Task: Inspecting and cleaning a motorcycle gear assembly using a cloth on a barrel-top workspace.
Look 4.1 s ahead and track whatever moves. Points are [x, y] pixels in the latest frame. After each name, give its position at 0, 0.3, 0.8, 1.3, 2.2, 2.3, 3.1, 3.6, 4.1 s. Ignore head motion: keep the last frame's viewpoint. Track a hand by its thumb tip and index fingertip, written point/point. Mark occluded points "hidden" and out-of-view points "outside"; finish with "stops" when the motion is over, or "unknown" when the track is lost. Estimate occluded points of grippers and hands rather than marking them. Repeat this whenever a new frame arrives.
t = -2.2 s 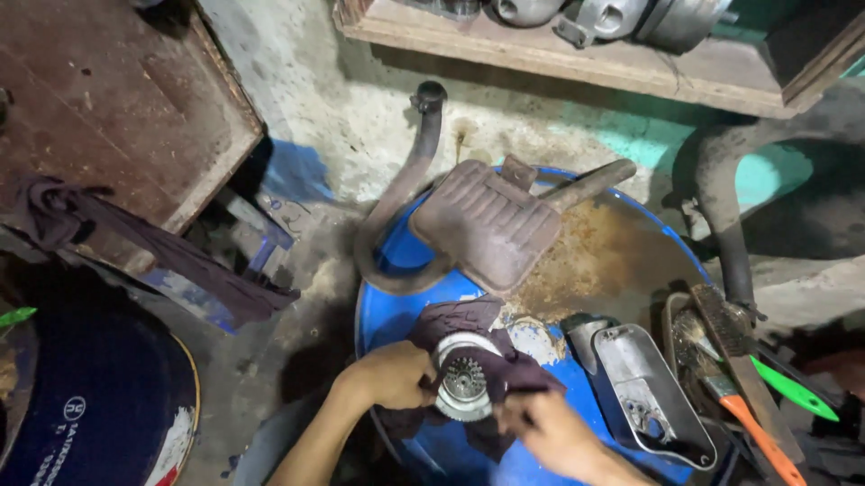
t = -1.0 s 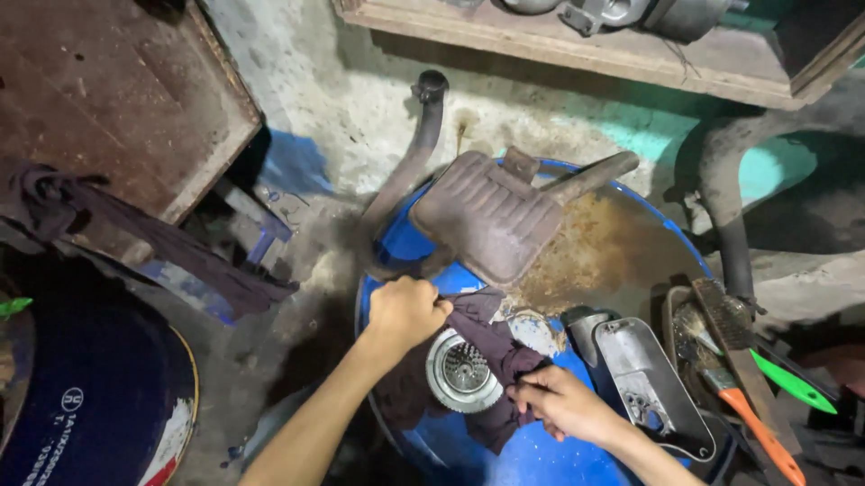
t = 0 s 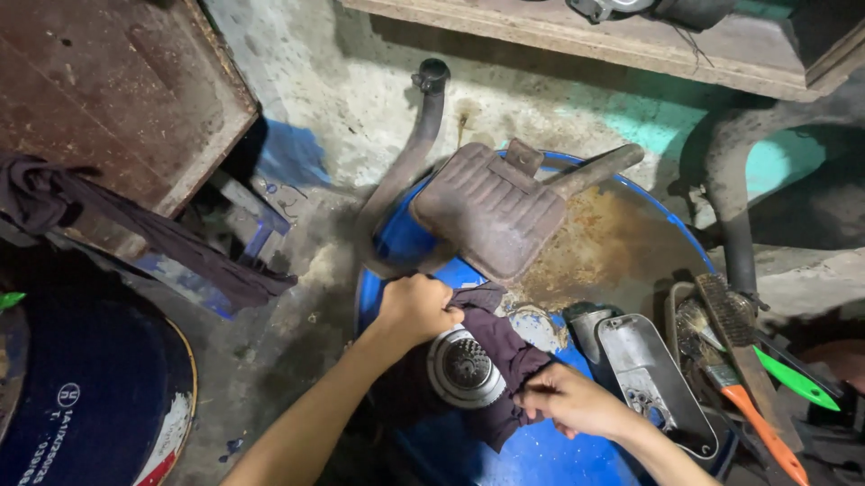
dark purple cloth: [501, 348] [500, 345] [499, 345] [497, 342] [484, 338] [484, 337] [490, 342] [500, 348] [502, 352]
left hand: [451, 311]/[434, 311] [457, 317]/[441, 308] [475, 328]/[463, 309] [469, 337]/[457, 309] [432, 340]/[433, 311] [426, 352]/[428, 320] [413, 351]/[428, 343] [442, 346]/[430, 349] [439, 366]/[433, 373]
right hand: [515, 400]/[533, 419] [506, 385]/[546, 409] [508, 374]/[544, 388] [502, 377]/[538, 370] [504, 383]/[524, 378] [505, 377]/[523, 372] [514, 390]/[523, 388] [487, 430]/[503, 430] [480, 428]/[508, 447]

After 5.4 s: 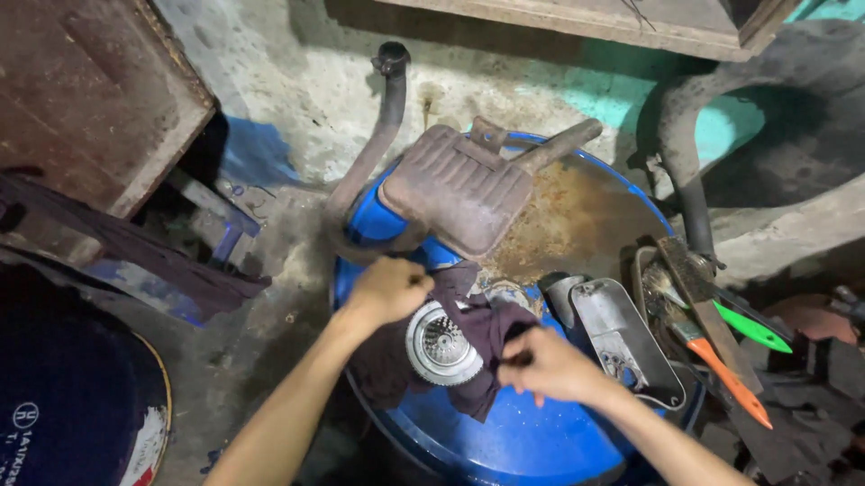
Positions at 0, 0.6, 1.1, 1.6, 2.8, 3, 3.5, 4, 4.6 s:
left hand: [429, 279]/[425, 295] [464, 259]/[465, 270] [472, 278]/[468, 266] [473, 306]/[481, 278] [459, 301]/[461, 285] [460, 302]/[462, 290] [459, 313]/[462, 295] [440, 312]/[444, 291] [406, 313]/[426, 304]
right hand: [500, 376]/[507, 386] [491, 385]/[494, 405] [503, 325]/[508, 310] [480, 355]/[496, 339] [484, 373]/[479, 354] [478, 375]/[465, 354] [474, 379]/[460, 362] [474, 384]/[478, 391] [486, 367]/[472, 350]

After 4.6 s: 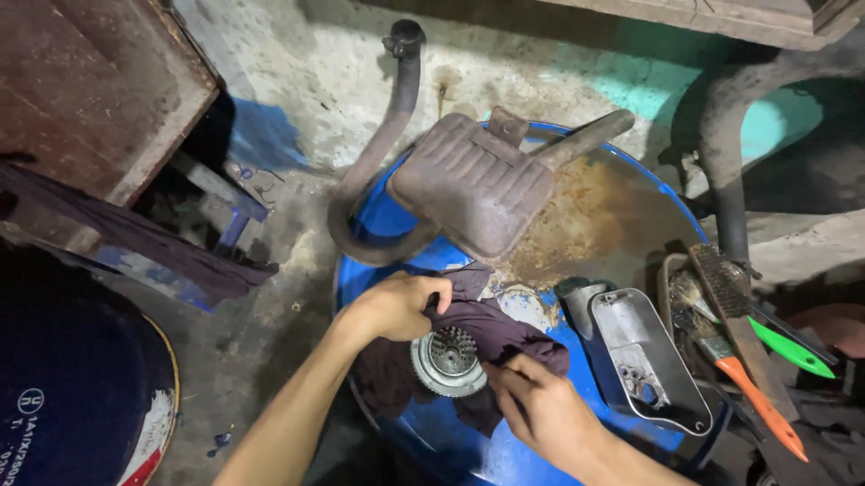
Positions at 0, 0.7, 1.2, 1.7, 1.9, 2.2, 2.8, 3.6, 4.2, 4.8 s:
dark purple cloth: [487, 331] [484, 329] [481, 324] [479, 321] [488, 319] [490, 326] [468, 314] [488, 328] [466, 317] [464, 312]
left hand: [413, 324]/[435, 315] [406, 322]/[420, 317] [406, 324]/[433, 327] [456, 294]/[453, 280] [458, 282]/[459, 271] [450, 302]/[448, 288] [411, 333]/[419, 331] [427, 318]/[444, 313] [418, 333]/[432, 331] [407, 350]/[415, 350]
right hand: [497, 386]/[483, 366] [500, 374]/[490, 359] [502, 370]/[492, 348] [520, 343]/[510, 324] [535, 343]/[523, 324] [502, 382]/[489, 363] [539, 352]/[487, 326] [540, 318]/[516, 304] [499, 360]/[484, 343] [500, 333]/[481, 327]

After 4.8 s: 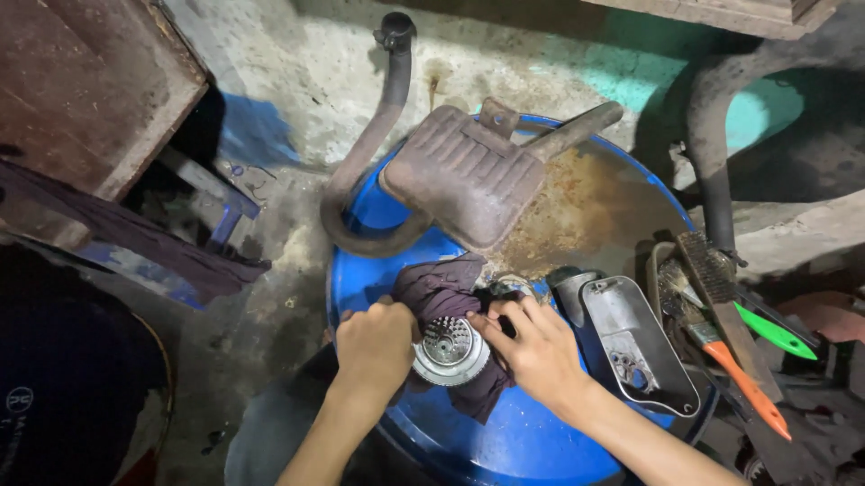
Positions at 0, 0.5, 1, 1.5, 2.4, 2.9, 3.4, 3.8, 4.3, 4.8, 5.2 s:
dark purple cloth: [457, 300] [471, 311] [472, 312] [472, 313] [461, 303] [467, 306] [470, 313] [483, 325] [492, 341] [477, 367] [478, 369]
left hand: [401, 339]/[409, 339] [411, 329]/[422, 331] [416, 333]/[418, 322] [409, 345]/[411, 345] [399, 364]/[401, 383] [425, 368]/[414, 353] [414, 339]/[416, 331] [420, 314]/[434, 316] [458, 317]/[461, 307] [464, 385]/[448, 402] [448, 402]/[444, 400]
right hand: [492, 319]/[473, 314] [489, 363]/[478, 353] [480, 379]/[466, 368] [489, 357]/[483, 352] [493, 331]/[482, 322] [491, 349]/[471, 328] [488, 373]/[470, 362] [478, 393]/[455, 382] [446, 419]/[433, 396] [462, 325]/[451, 290] [474, 311]/[476, 306]

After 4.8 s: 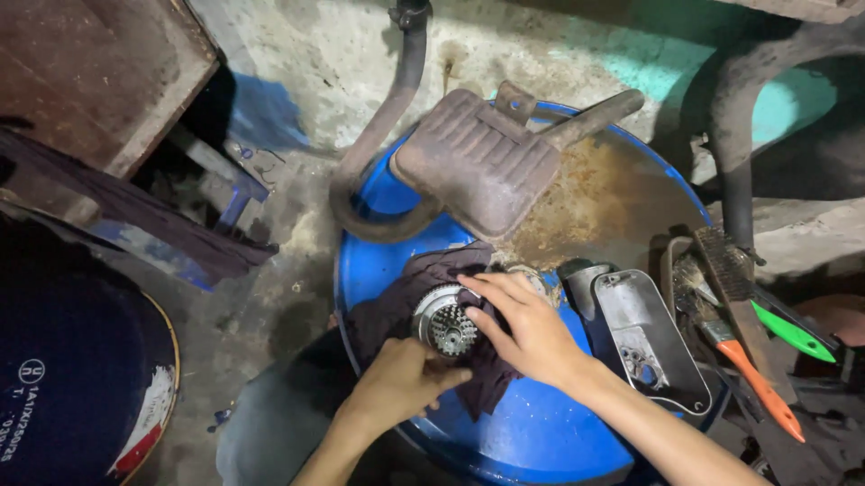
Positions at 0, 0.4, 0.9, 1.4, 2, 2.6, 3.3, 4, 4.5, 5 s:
dark purple cloth: [484, 356] [484, 359] [480, 358] [477, 362] [469, 359] [473, 360] [467, 363] [481, 372] [473, 368] [474, 364]
left hand: [470, 374]/[453, 390] [453, 391]/[448, 388] [427, 388]/[436, 371] [430, 385]/[462, 361] [414, 366]/[435, 348] [423, 367]/[440, 345] [434, 376]/[433, 361] [474, 371]/[457, 375] [447, 358]/[446, 366] [425, 350]/[426, 350]
right hand: [470, 314]/[460, 278] [482, 299]/[484, 295] [492, 336]/[493, 319] [506, 337]/[485, 332] [500, 358]/[485, 335] [488, 332]/[487, 316] [499, 355]/[494, 346] [492, 347]/[478, 328] [480, 343]/[485, 342] [484, 337]/[482, 328]

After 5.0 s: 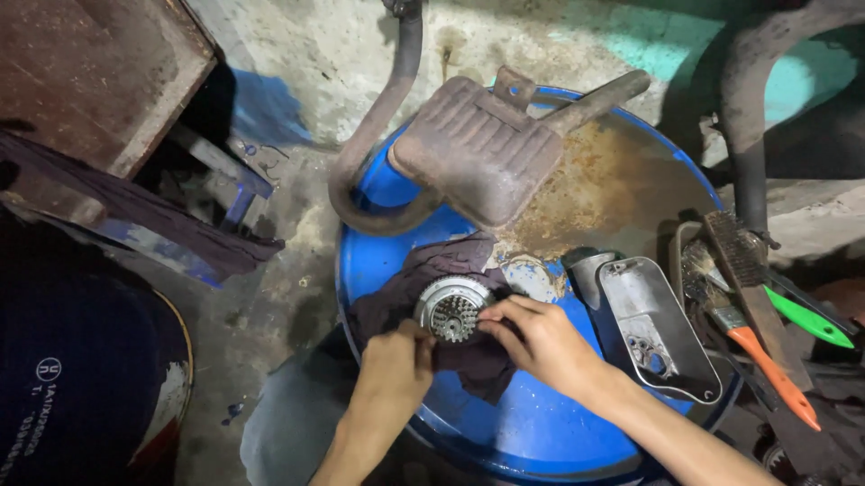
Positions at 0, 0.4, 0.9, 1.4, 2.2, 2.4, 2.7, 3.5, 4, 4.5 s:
left hand: [425, 343]/[427, 343] [437, 343]/[429, 341] [436, 343]/[435, 325] [431, 339]/[428, 336] [430, 331]/[421, 335] [425, 324]/[417, 329] [439, 343]/[437, 342] [422, 334]/[413, 337] [417, 318]/[412, 328] [450, 351]/[441, 357]
right hand: [484, 329]/[482, 320] [494, 314]/[494, 307] [495, 310]/[518, 300] [497, 315]/[516, 313] [494, 318]/[511, 325] [489, 314]/[505, 319] [483, 291]/[499, 304] [488, 310]/[513, 305] [496, 345]/[503, 349] [474, 287]/[495, 295]

